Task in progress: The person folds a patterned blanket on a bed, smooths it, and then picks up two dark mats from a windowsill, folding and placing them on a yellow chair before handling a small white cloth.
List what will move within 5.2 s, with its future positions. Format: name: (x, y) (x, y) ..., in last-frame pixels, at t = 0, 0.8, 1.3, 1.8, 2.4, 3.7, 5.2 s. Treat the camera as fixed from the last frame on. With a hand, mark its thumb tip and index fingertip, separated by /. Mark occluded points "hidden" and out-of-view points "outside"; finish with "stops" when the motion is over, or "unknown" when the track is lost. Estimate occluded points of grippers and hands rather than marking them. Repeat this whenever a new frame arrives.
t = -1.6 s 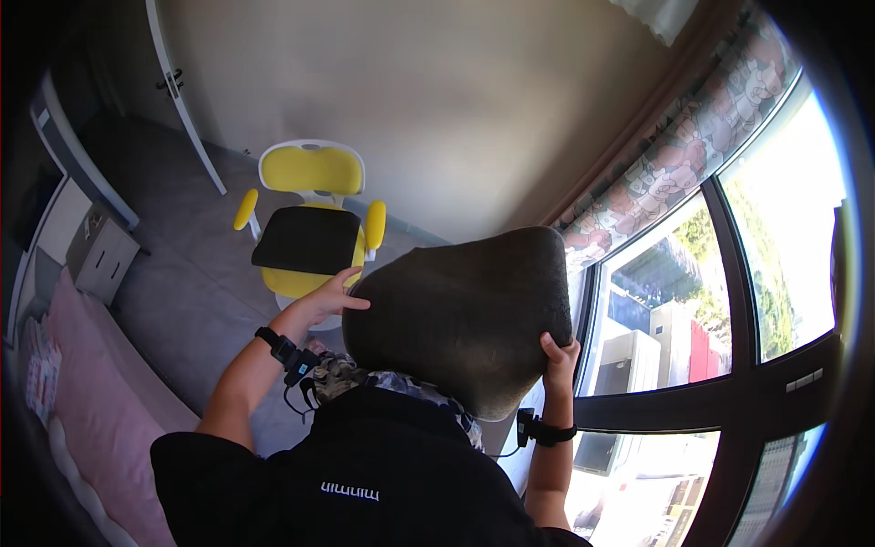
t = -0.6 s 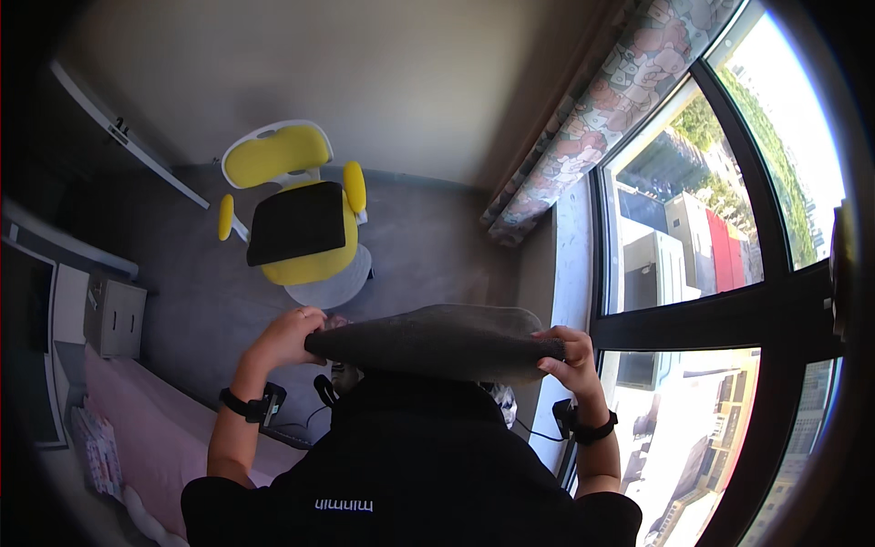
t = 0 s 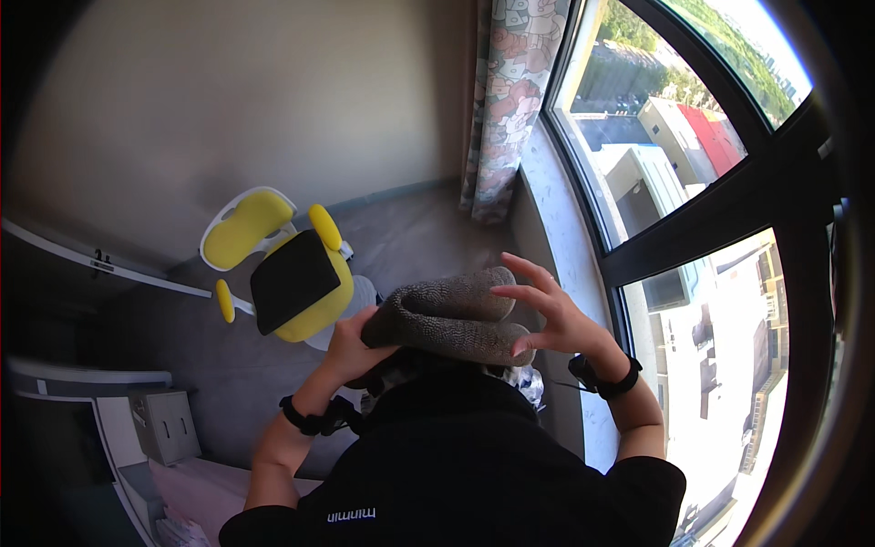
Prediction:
dark olive-grey mat: (446, 319) (414, 330) (402, 267) (294, 252) (326, 252) (291, 242) (309, 294)
yellow and white chair: (284, 273) (284, 273) (284, 273) (284, 273) (284, 273) (284, 227) (293, 279)
left hand: (402, 336)/(390, 314) (365, 352)/(352, 326) (286, 361)/(273, 349) (261, 388)/(255, 381) (282, 421)/(277, 417) (386, 368)/(379, 393) (384, 379)/(366, 399)
right hand: (511, 355)/(496, 295) (457, 318)/(440, 291) (392, 262)/(387, 246) (301, 219)/(300, 207) (360, 246)/(362, 236) (260, 183)/(246, 189) (310, 214)/(303, 221)

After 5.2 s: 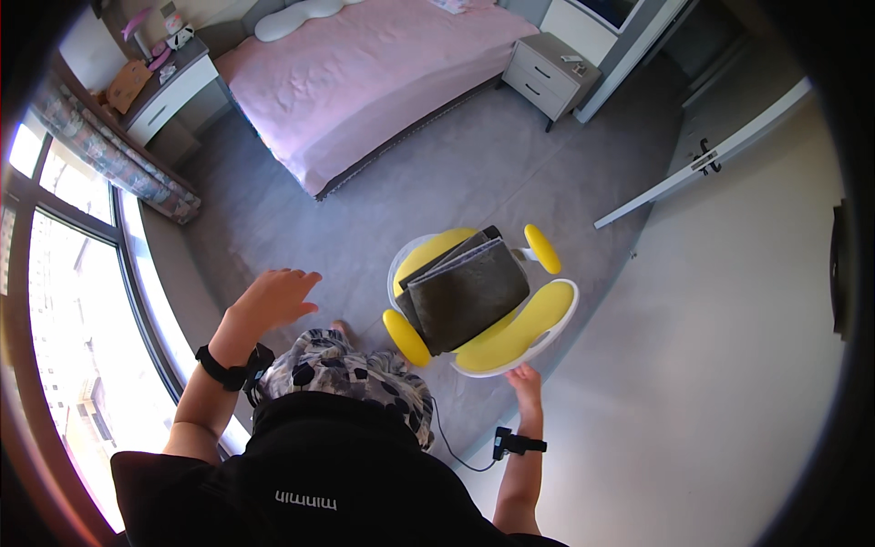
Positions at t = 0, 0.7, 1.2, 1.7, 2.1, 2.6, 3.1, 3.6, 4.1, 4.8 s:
dark olive-grey mat: (468, 291) (443, 240) (440, 241) (447, 244) (432, 241) (441, 255) (423, 272) (385, 271) (361, 256) (305, 241)
yellow and white chair: (479, 306) (440, 255) (431, 240) (451, 243) (439, 247) (459, 265) (437, 282) (391, 282) (356, 264) (284, 242)
left hand: (313, 306)/(317, 274) (380, 296)/(387, 274) (399, 277)/(403, 270) (401, 284)/(416, 270) (388, 278)/(397, 269) (419, 306)/(420, 296) (398, 336)/(400, 319) (375, 340)/(374, 326) (354, 320)/(351, 307) (281, 293)/(280, 286)
right hand: (507, 368)/(511, 356) (469, 341)/(480, 325) (482, 324)/(497, 313) (508, 302)/(510, 301) (502, 294)/(502, 296) (518, 300)/(515, 292) (499, 311)/(497, 304) (462, 289)/(462, 279) (433, 262)/(432, 255) (357, 243)/(357, 238)

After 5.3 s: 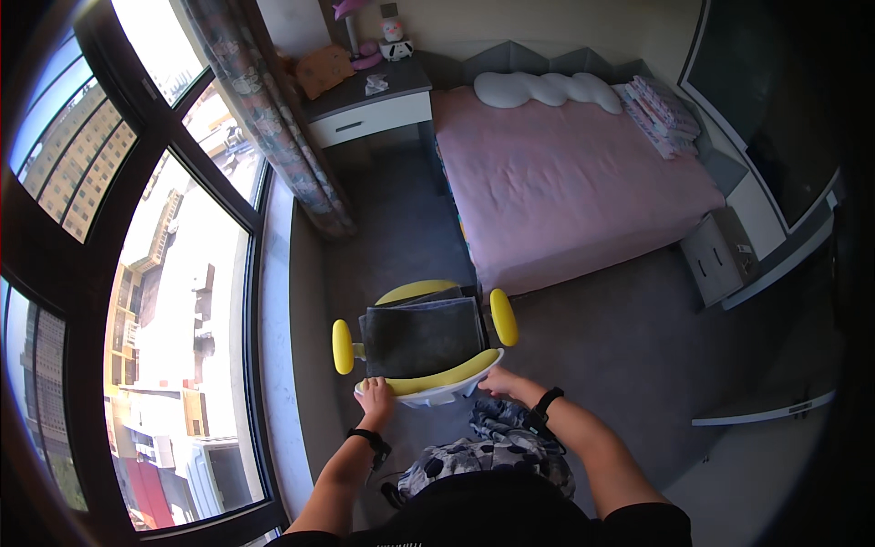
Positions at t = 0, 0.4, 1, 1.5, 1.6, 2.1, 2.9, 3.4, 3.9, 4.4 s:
dark olive-grey mat: (422, 339) (385, 303) (345, 240) (343, 202) (347, 196) (357, 171) (344, 135) (341, 128) (340, 117) (340, 117)
yellow and white chair: (427, 354) (394, 325) (371, 270) (369, 232) (370, 228) (373, 207) (368, 174) (361, 168) (363, 156) (363, 156)
small white cloth: (376, 85) (376, 85) (376, 85) (376, 85) (376, 85) (376, 85) (376, 85) (376, 85) (378, 79) (377, 52)
left hand: (391, 387)/(390, 379) (379, 356)/(382, 346) (366, 294)/(357, 282) (355, 251)/(349, 238) (354, 246)/(348, 234) (349, 217)/(345, 204) (352, 176)/(347, 171) (310, 185)/(304, 180) (290, 196)/(281, 199) (311, 131)/(304, 127)
right hand: (477, 382)/(474, 376) (456, 345)/(445, 327) (421, 293)/(421, 278) (400, 248)/(403, 247) (398, 243)/(400, 243) (388, 220)/(391, 222) (396, 170)/(401, 172) (396, 143)/(399, 145) (376, 93)/(376, 89) (377, 41)/(379, 37)

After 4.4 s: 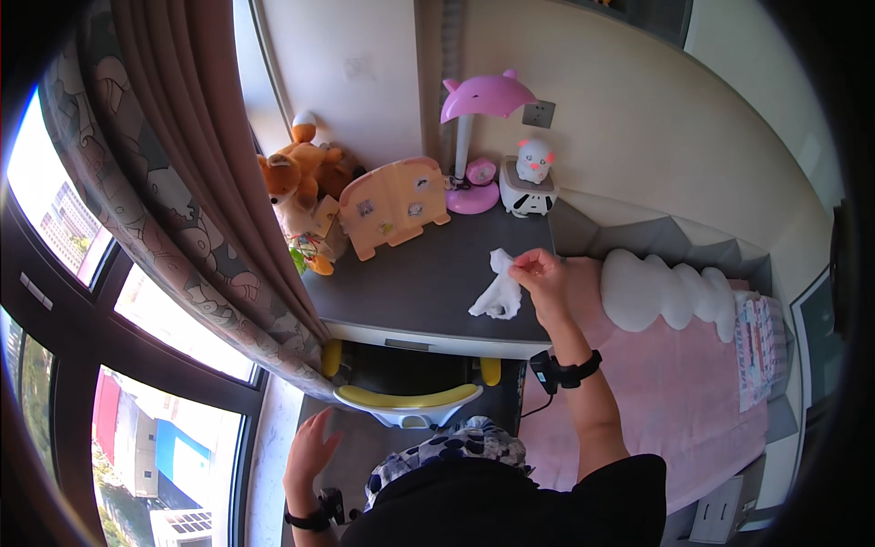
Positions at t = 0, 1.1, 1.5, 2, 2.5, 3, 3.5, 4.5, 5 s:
small white cloth: (499, 289) (420, 540) outside hidden hidden hidden hidden hidden hidden
left hand: (338, 432)/(329, 408) (429, 521)/(461, 517) outside outside unknown
right hand: (509, 270)/(517, 261) (462, 531)/(461, 515) outside unknown

